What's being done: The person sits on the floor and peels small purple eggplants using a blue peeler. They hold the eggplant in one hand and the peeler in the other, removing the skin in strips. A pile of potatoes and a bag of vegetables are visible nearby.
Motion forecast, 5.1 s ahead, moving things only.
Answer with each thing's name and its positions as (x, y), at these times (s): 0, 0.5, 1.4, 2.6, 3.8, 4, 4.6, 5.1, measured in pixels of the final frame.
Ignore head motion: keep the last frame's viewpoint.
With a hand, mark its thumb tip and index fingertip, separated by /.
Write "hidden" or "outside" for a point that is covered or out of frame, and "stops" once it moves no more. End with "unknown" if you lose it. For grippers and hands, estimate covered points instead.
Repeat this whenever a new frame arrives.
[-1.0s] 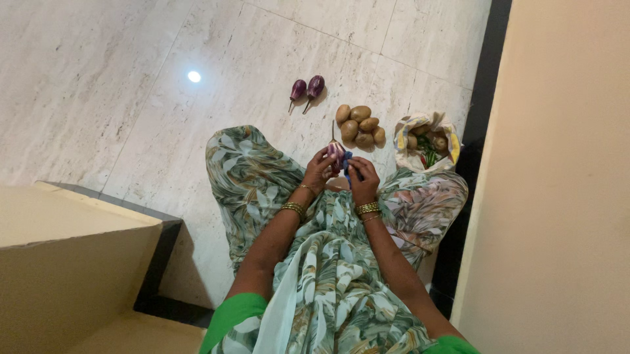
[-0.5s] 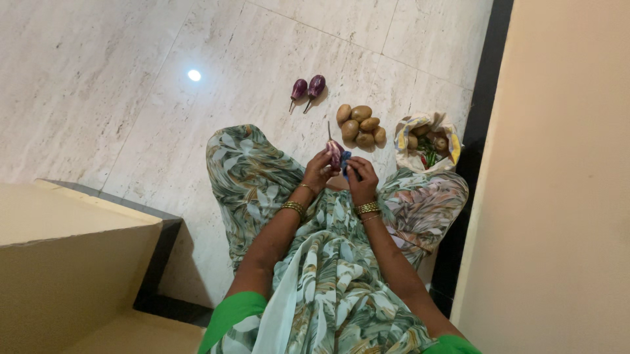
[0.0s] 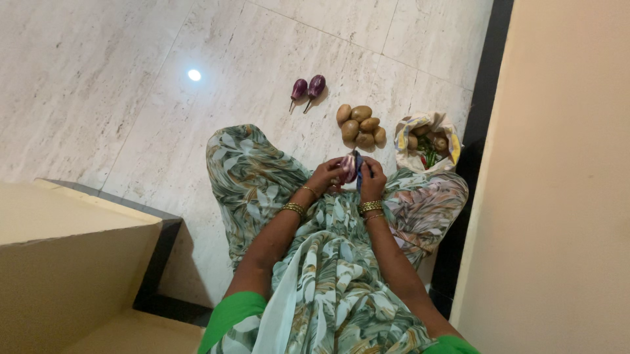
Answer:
small purple eggplant: (348, 168) (352, 175) (337, 159) (347, 167) (353, 175) (346, 164) (351, 175) (348, 167)
left hand: (345, 168)/(348, 159) (349, 178)/(351, 164) (334, 157)/(338, 151) (344, 166)/(347, 159) (349, 176)/(352, 161) (343, 167)/(344, 156) (350, 179)/(352, 164) (344, 171)/(346, 159)

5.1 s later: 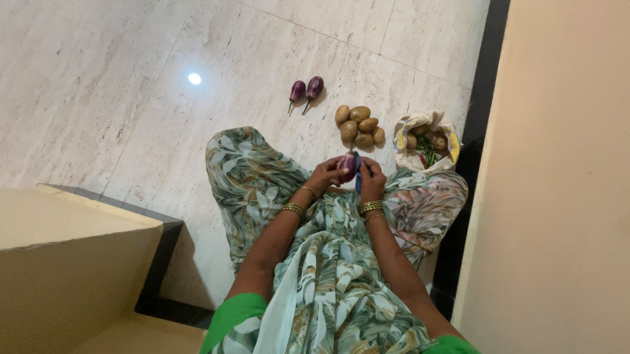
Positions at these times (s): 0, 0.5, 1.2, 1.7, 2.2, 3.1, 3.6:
small purple eggplant: (346, 167) (335, 157) (335, 158) (339, 163) (349, 174) (334, 159) (349, 176)
blue peeler: (357, 168) (346, 164) (346, 164) (349, 164) (359, 168) (343, 163) (356, 165)
left hand: (343, 171)/(344, 159) (334, 157)/(336, 150) (335, 158)/(335, 150) (337, 163)/(339, 159) (348, 174)/(350, 165) (333, 156)/(337, 151) (348, 177)/(350, 166)
right hand: (363, 164)/(361, 160) (350, 168)/(350, 162) (351, 168)/(350, 162) (353, 166)/(353, 160) (364, 164)/(363, 159) (348, 169)/(347, 162) (362, 163)/(362, 159)

